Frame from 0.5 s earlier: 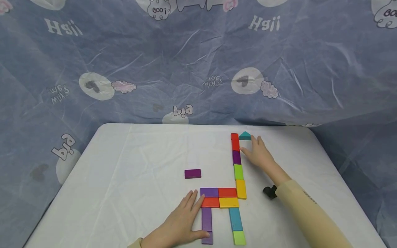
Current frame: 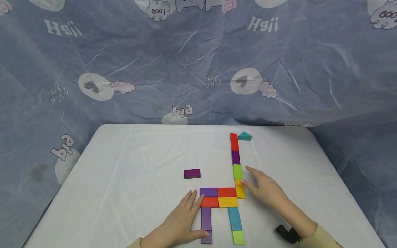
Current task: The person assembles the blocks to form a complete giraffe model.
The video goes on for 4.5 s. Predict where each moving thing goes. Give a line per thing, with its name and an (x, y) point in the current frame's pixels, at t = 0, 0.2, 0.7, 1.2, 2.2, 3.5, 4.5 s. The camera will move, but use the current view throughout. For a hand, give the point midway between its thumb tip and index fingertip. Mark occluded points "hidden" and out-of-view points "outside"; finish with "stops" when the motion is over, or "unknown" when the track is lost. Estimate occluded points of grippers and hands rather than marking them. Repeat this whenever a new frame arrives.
dark purple rectangular block: (192, 174) (192, 174) (192, 174) (192, 174) (193, 174) (191, 195) hidden
right hand: (248, 176) (244, 193) (237, 213) stops

